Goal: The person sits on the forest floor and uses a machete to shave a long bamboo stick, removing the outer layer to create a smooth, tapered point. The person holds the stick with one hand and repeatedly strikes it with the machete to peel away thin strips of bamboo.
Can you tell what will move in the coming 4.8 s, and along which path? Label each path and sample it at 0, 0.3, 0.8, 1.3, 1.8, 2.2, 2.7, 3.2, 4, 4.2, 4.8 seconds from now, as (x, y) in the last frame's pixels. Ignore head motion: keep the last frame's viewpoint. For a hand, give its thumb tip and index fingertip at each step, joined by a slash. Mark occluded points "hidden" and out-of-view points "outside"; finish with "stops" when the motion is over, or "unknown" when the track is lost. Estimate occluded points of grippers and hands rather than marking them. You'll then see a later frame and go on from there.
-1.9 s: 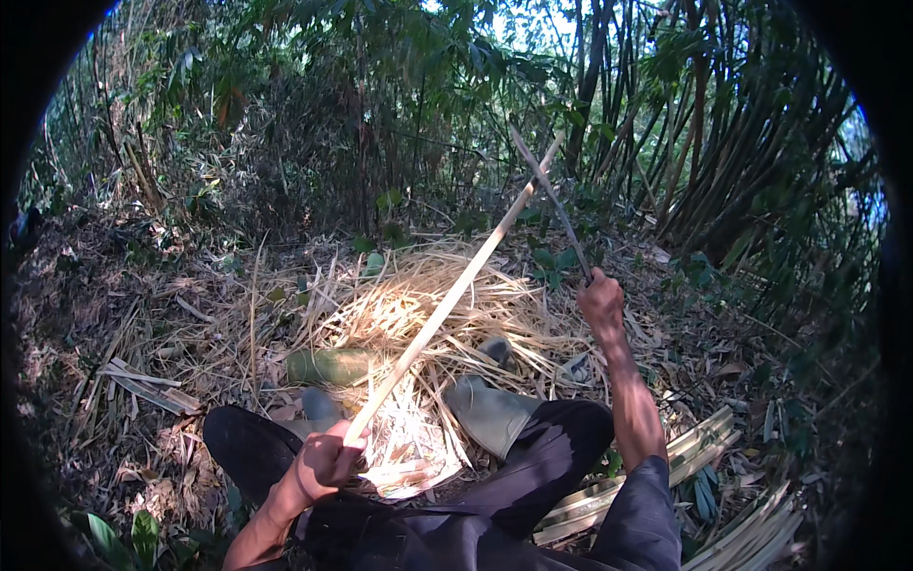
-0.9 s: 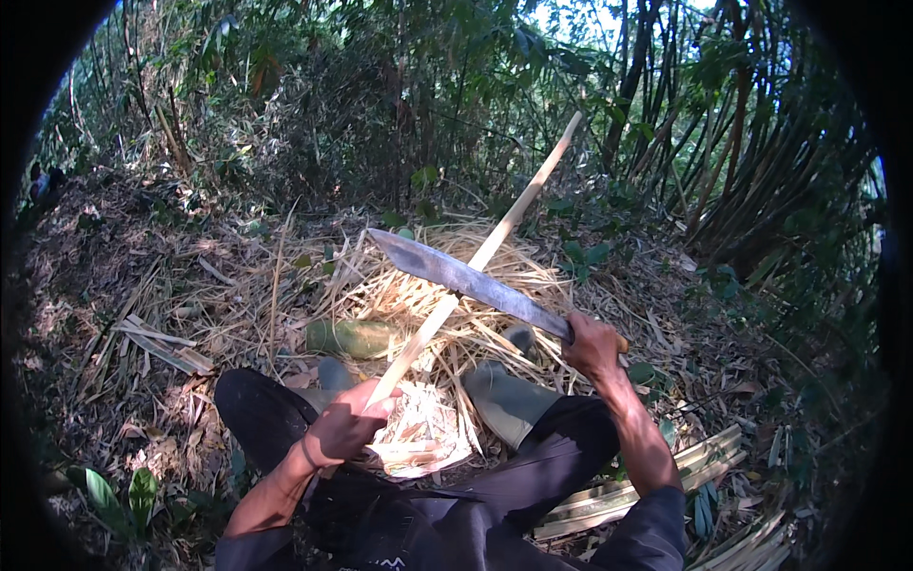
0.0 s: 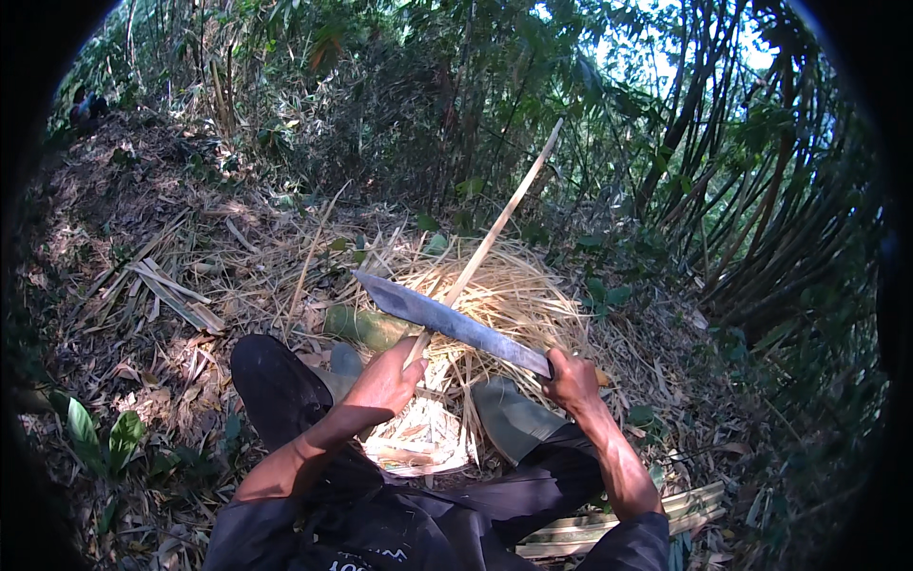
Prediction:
machete with wooden handle: (476, 334) (477, 327) (527, 270) (552, 259) (490, 304) (545, 259) (458, 331) (533, 272) (536, 264) (481, 310) (561, 255)
left hand: (426, 358)/(423, 341) (421, 360)/(418, 345) (419, 371)/(420, 352) (415, 372)/(422, 351) (411, 367)/(413, 351) (417, 369)/(420, 359) (410, 356)/(415, 351) (408, 373)/(416, 369) (406, 370)/(422, 372) (396, 372)/(414, 373) (399, 375)/(422, 381)
right hand: (545, 369)/(554, 359) (546, 363)/(554, 355) (569, 341)/(577, 339) (584, 332)/(587, 331) (546, 357)/(554, 349) (581, 328)/(582, 329) (529, 370)/(542, 352) (571, 333)/(577, 329) (569, 344)/(581, 336) (552, 355)/(562, 347) (576, 348)/(585, 343)

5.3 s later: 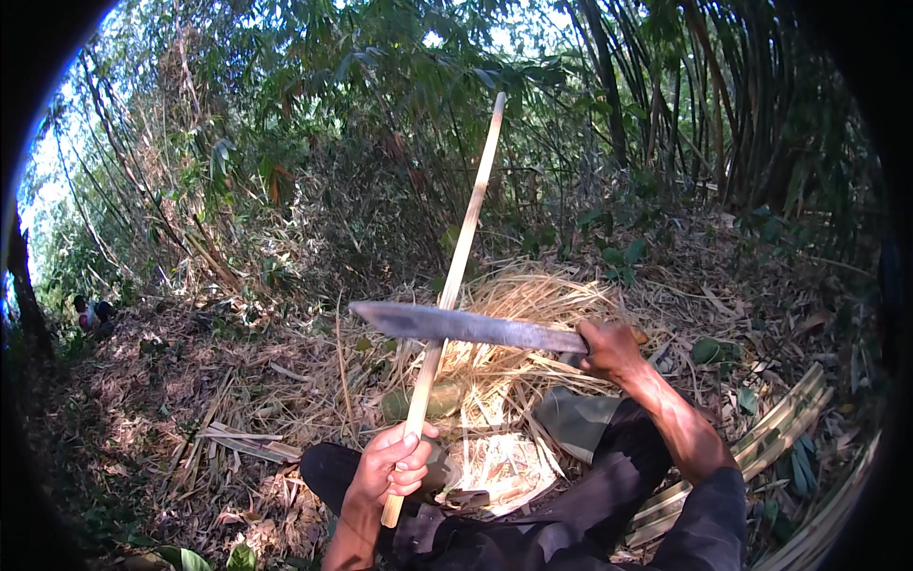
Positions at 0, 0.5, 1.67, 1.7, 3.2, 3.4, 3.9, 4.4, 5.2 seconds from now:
machete with wooden handle: (496, 331) (562, 231) (515, 398) (507, 401) (478, 451) stops
thin shaved bamboo strip: (448, 300) (475, 318) (385, 243) (381, 245) (640, 301) (742, 359) (762, 491) (744, 483) (735, 476)
left hand: (409, 436)/(431, 433) (404, 472)/(427, 470) (401, 385)/(393, 379) (403, 386)/(393, 378) (457, 333)/(467, 349) (410, 287)/(414, 304) (404, 320)/(398, 329) (420, 330)/(412, 340) (477, 333)/(464, 339)
right hand: (582, 348)/(586, 336) (615, 295)/(618, 292) (514, 420)/(528, 420) (508, 431)/(523, 431) (651, 357)/(638, 353) (723, 431)/(713, 435) (711, 529)/(696, 529) (744, 488)/(735, 484) (664, 519)/(662, 513)

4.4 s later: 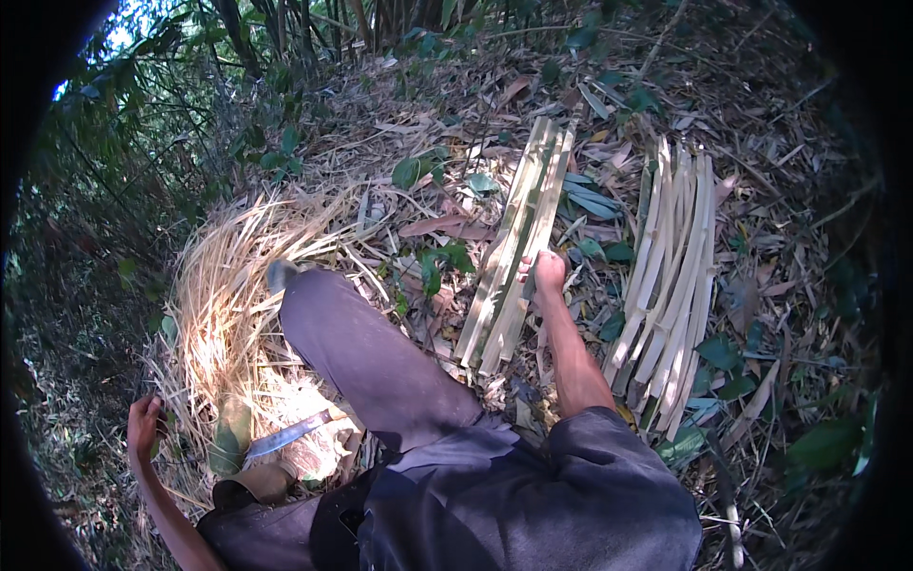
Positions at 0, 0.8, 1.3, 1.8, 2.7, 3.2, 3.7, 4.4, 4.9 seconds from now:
thick green-skinned bamboo strip: hidden hidden hidden (684, 269) (684, 269) (680, 256) (703, 290) (258, 195) (155, 469)
left hand: (156, 396)/(162, 409) (188, 349)/(187, 364) (201, 339)/(199, 354) (202, 342)/(196, 361) (204, 344)/(202, 356) (198, 341)/(198, 354) (198, 342)/(198, 351) (120, 369)/(130, 365) (91, 511)/(98, 489)
right hand: (542, 250)/(530, 253) (494, 328)/(486, 325) (472, 329)/(482, 330) (629, 277)/(625, 270) (676, 289)/(678, 289) (675, 264)/(667, 269) (712, 255)/(693, 247) (307, 235)/(308, 236) (216, 446)/(243, 467)

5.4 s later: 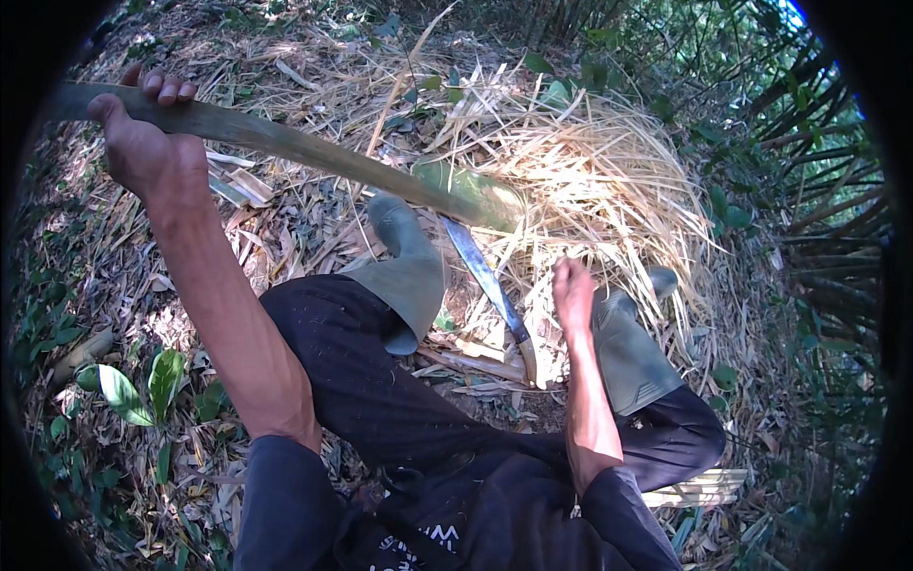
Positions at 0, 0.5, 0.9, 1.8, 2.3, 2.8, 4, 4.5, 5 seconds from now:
machete with wooden handle: (495, 293) (492, 294) (564, 341) (528, 259) (396, 215) (343, 234) (501, 219) (490, 219) (533, 263)
thick green-skinned bamboo strip: (292, 146) (290, 100) (372, 51) (271, 107) (322, 347) (310, 325) hidden hidden (311, 140)
left hand: (101, 106)/(146, 66) (133, 51)/(194, 18) outside unknown
right hand: (563, 260)/(555, 270) (505, 348)/(518, 340) (576, 398)/(573, 385) (538, 372)/(549, 357) (500, 379)/(511, 361) (478, 376)/(483, 362) (515, 285)/(510, 286) (508, 279)/(505, 271) (535, 303)/(530, 308)

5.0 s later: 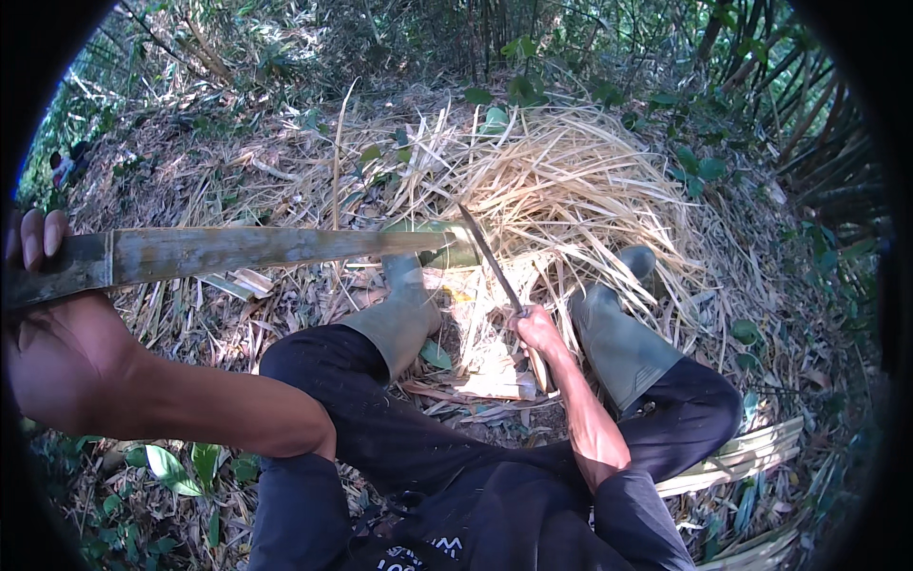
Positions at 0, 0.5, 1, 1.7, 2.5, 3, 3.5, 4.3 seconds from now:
machete with wooden handle: (505, 285) (464, 333) (351, 305) (394, 284) (478, 281) (496, 288) (549, 286) (726, 136)
thick green-skinned bamboo strip: (242, 248) (226, 343) (256, 364) (288, 344) (308, 321) (308, 323) (230, 311) (183, 385)
right hand: (513, 322)/(512, 328) (469, 371)/(479, 358) (447, 394)/(449, 382) (471, 360)/(472, 354) (509, 332)/(505, 317) (508, 328)/(511, 326) (555, 323)/(560, 322) (710, 201)/(715, 196)

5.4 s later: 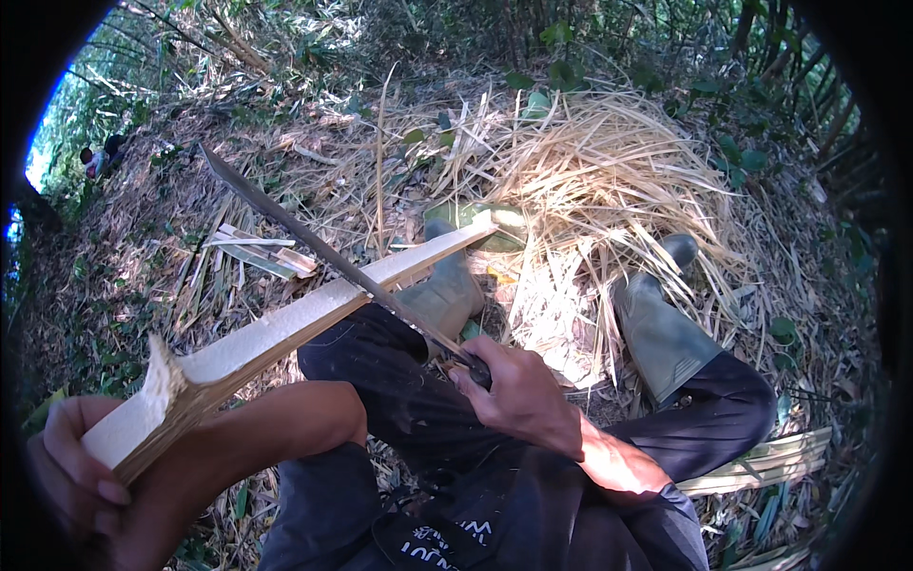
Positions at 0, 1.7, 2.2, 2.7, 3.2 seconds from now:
machete with wooden handle: (364, 283) (473, 263) (409, 249) (526, 262) (365, 273)
right hand: (458, 376)/(469, 352) (499, 304)/(503, 299) (487, 293)/(490, 286) (533, 296)/(539, 307) (464, 342)/(472, 329)

